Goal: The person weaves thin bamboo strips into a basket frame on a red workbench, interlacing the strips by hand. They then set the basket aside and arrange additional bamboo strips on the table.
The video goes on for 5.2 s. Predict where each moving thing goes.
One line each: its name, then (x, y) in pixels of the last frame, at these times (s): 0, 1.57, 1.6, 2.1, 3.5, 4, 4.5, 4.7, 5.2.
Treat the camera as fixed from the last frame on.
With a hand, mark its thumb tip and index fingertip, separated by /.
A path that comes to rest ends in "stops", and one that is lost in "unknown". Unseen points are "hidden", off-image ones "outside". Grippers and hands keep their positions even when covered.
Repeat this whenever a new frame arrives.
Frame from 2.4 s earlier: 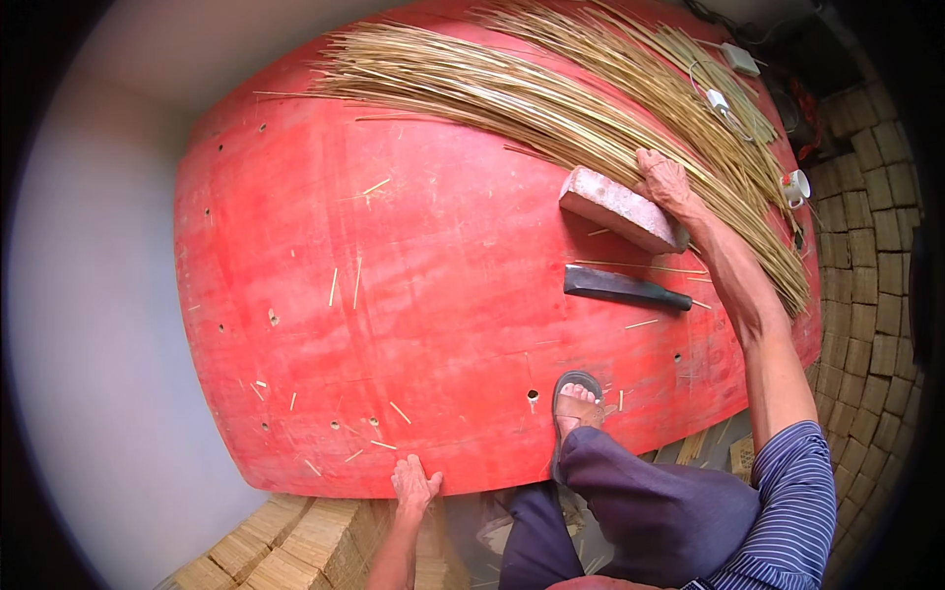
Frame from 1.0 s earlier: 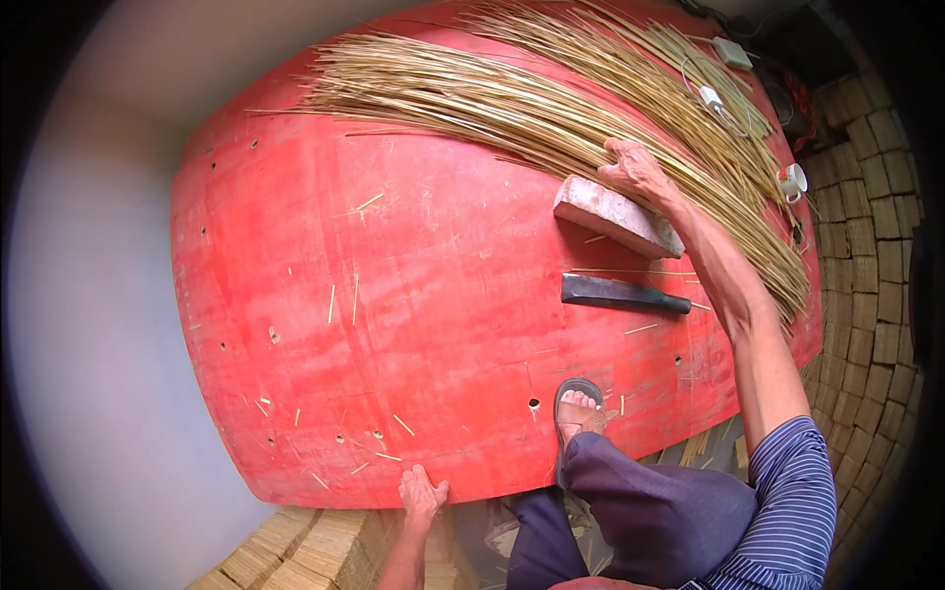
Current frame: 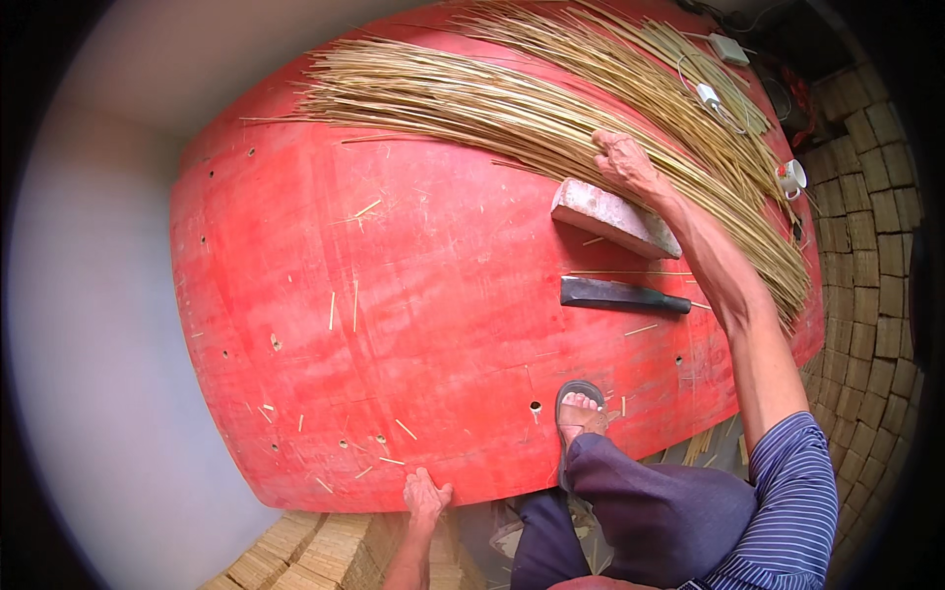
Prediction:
small bundle of thin bamboo strips: (591, 136) (581, 68) (571, 69) (523, 275) (546, 290) (477, 303) (456, 299) stops
left hand: (449, 486)/(424, 476) (447, 483)/(425, 475) (448, 483)/(426, 474) (447, 482)/(427, 475) (437, 267)/(447, 261) (438, 279)/(447, 283) (459, 316)/(467, 334) (459, 318)/(465, 335) (541, 235)/(528, 221)
right hand: (604, 156)/(602, 148) (636, 93)/(643, 93) (638, 94)/(645, 93) (583, 284)/(592, 278) (689, 301)/(695, 297) (613, 184)/(614, 186) (527, 120)/(528, 121) (522, 109)/(526, 114) (274, 202)/(305, 195)

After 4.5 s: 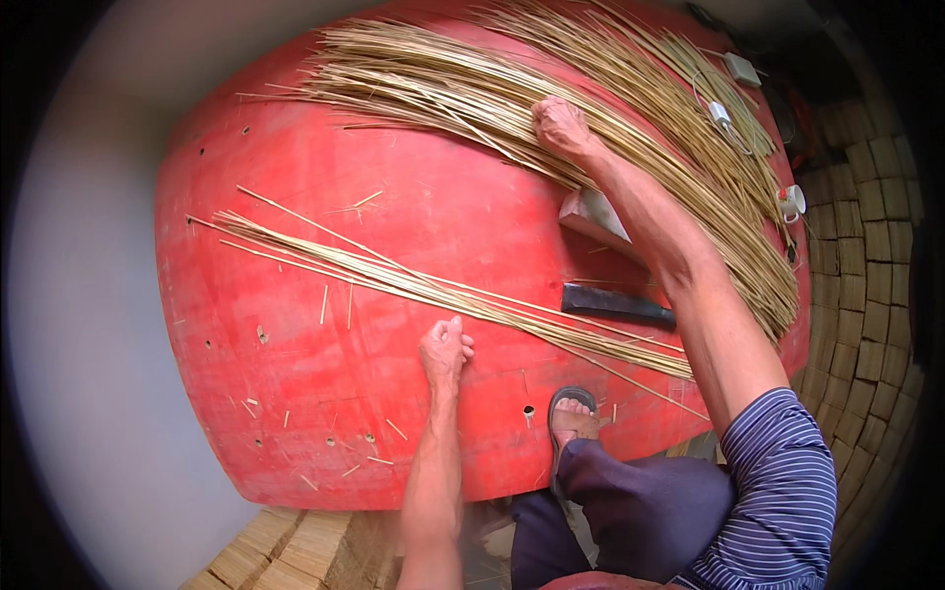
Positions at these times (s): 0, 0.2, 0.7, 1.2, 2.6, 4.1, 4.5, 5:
single thin bamboo strip: hidden hidden (258, 199) (463, 381) (539, 306) stops
single thin bamboo strip: hidden hidden hidden hidden (564, 77) outside outside (539, 299)
left hand: (456, 317)/(463, 335) (456, 318)/(461, 335) (561, 247)/(546, 230) (323, 380)/(337, 370) (536, 260)/(504, 241) outside unknown
right hand: (540, 119)/(541, 121) (537, 108)/(541, 113) (286, 200)/(325, 194) (561, 111)/(560, 121) outside (688, 142)/(693, 147) (748, 223)/(750, 232) (710, 275)/(717, 270)

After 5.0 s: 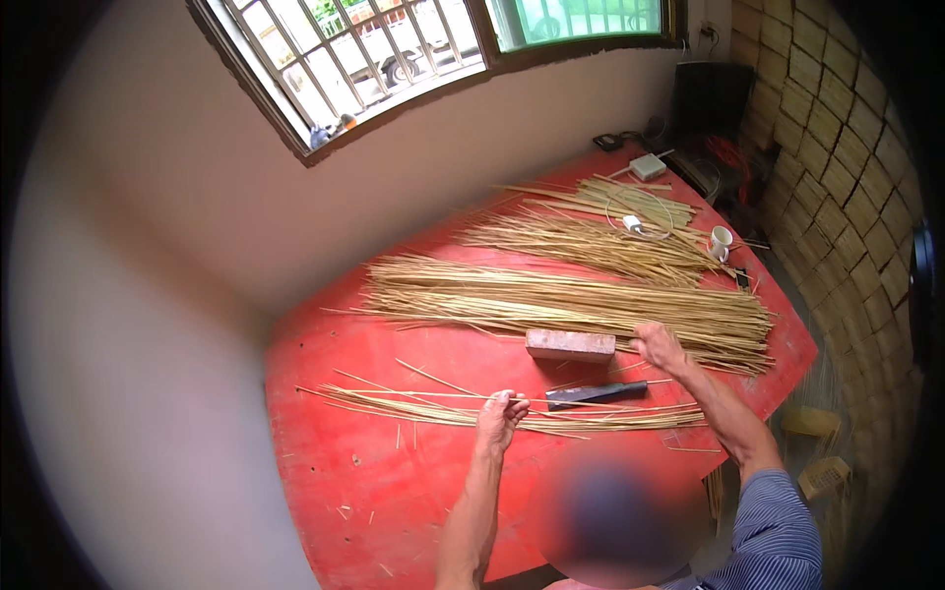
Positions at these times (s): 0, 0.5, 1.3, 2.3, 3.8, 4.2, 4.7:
small bundle of thin bamboo strips: (472, 419) (472, 419) (472, 419) (472, 419) (538, 423) (543, 417) (511, 417)
single thin bamboo strip: (509, 398) (515, 421) (510, 435) (517, 413) hidden hidden hidden
left hand: (504, 393)/(512, 393) (512, 416)/(519, 416) (520, 434)/(526, 434) (536, 407)/(542, 408) (508, 410)/(508, 409) (492, 393)/(495, 391) (508, 434)/(504, 431)
right hand: (631, 345)/(638, 340) (580, 325)/(584, 317) (618, 314)/(621, 309) (596, 354)/(596, 335) (620, 419)/(624, 416) (625, 413)/(631, 409) (615, 425)/(612, 403)

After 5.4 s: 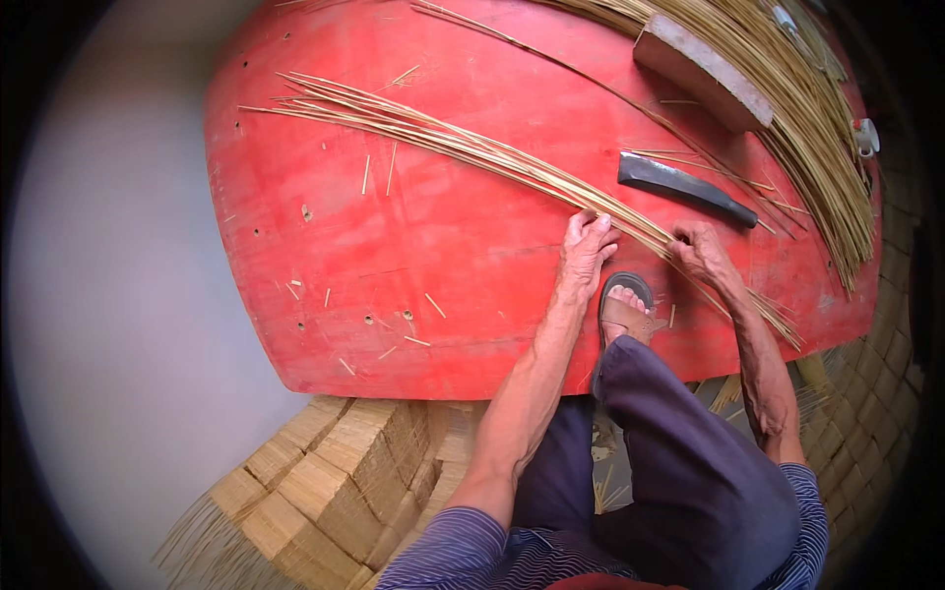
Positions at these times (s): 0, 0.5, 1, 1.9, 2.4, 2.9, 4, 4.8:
small bundle of thin bamboo strips: (546, 177) (561, 178) (670, 84) hidden hidden (530, 237) (562, 129) (539, 192)
left hand: (606, 217)/(601, 210) (638, 215)/(637, 209) (736, 114)/(736, 82) unknown
right hand: (680, 246)/(680, 246) (672, 261)/(686, 249) (769, 296)/(774, 281) (844, 290)/(843, 285) (829, 302)/(826, 294) (729, 329)/(731, 324) (750, 202)/(750, 203) (724, 276)/(724, 269)

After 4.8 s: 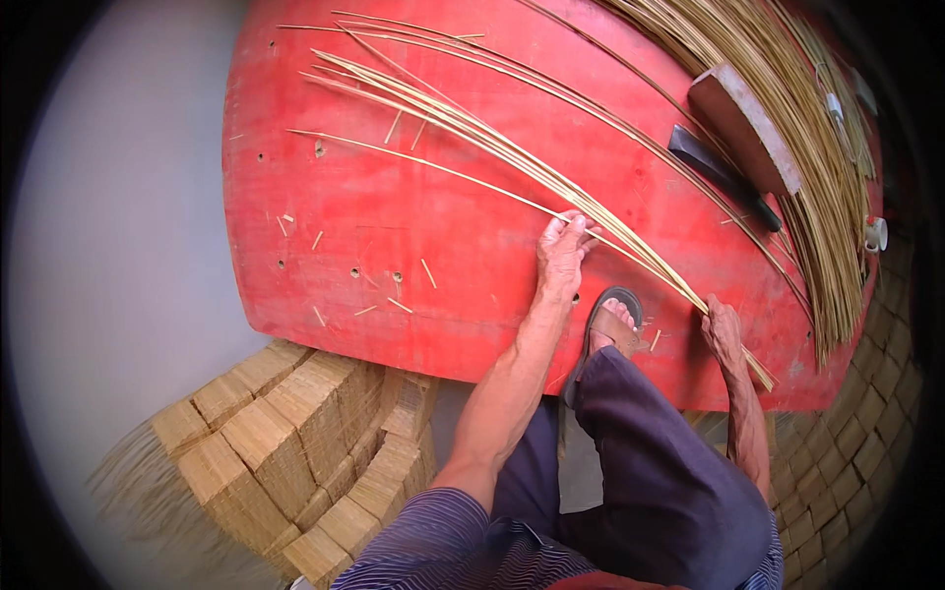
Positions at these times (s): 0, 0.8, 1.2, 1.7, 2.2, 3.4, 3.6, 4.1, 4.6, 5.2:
small bundle of thin bamboo strips: (561, 189) (569, 198) (571, 205) (569, 209) (568, 211) (566, 209) (566, 207) (565, 215) (566, 224) (551, 230)
left hand: (580, 217)/(579, 215) (575, 217)/(571, 211) (583, 215)/(579, 219) (585, 215)/(582, 213) (586, 211)/(584, 219) (585, 216)/(591, 220) (585, 217)/(590, 215) (586, 224)/(589, 220) (598, 232)/(600, 230) (593, 240)/(593, 237)

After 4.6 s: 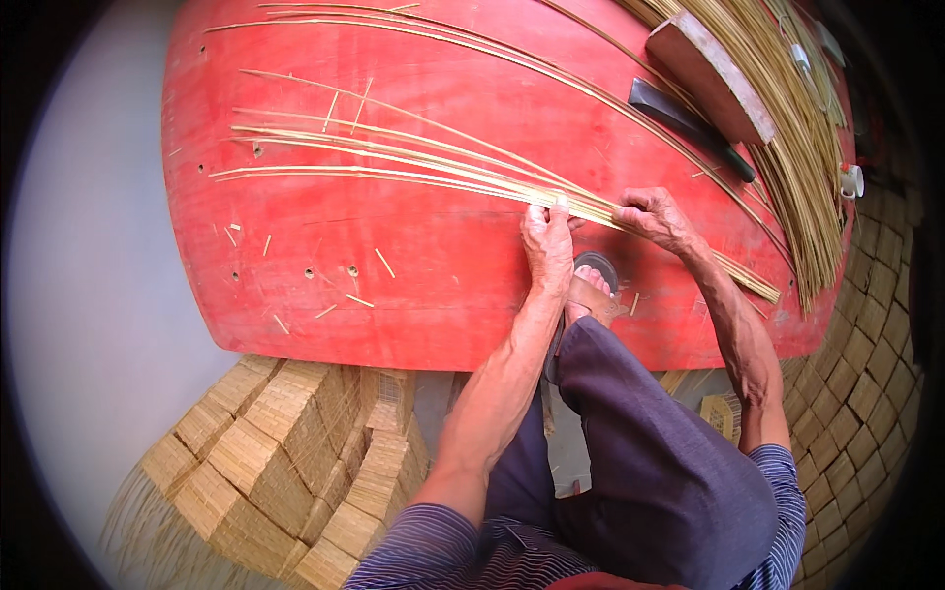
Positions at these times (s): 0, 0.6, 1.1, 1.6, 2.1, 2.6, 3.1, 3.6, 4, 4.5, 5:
small bundle of thin bamboo strips: (524, 192) (509, 200) (523, 233) (553, 250) (554, 230) (538, 245) (533, 239) (531, 241) (534, 246) (540, 247) (505, 250)
left hand: (560, 196)/(561, 194) (555, 205)/(555, 203) (514, 237)/(517, 238) (440, 261)/(443, 254) (393, 224)/(396, 221) (390, 245)/(394, 241) (397, 238)/(397, 232) (400, 241)/(401, 235) (398, 246)/(398, 240) (399, 248)/(399, 242) (409, 251)/(405, 242)
right hand: (619, 214)/(621, 218) (621, 204)/(620, 208) (639, 147)/(647, 150) (633, 186)/(644, 167) (675, 242)/(687, 246) (670, 248)/(684, 248) (666, 242)/(682, 238) (673, 246)/(684, 242) (738, 261)/(736, 252) (733, 257)/(732, 251) (742, 258)/(748, 251)

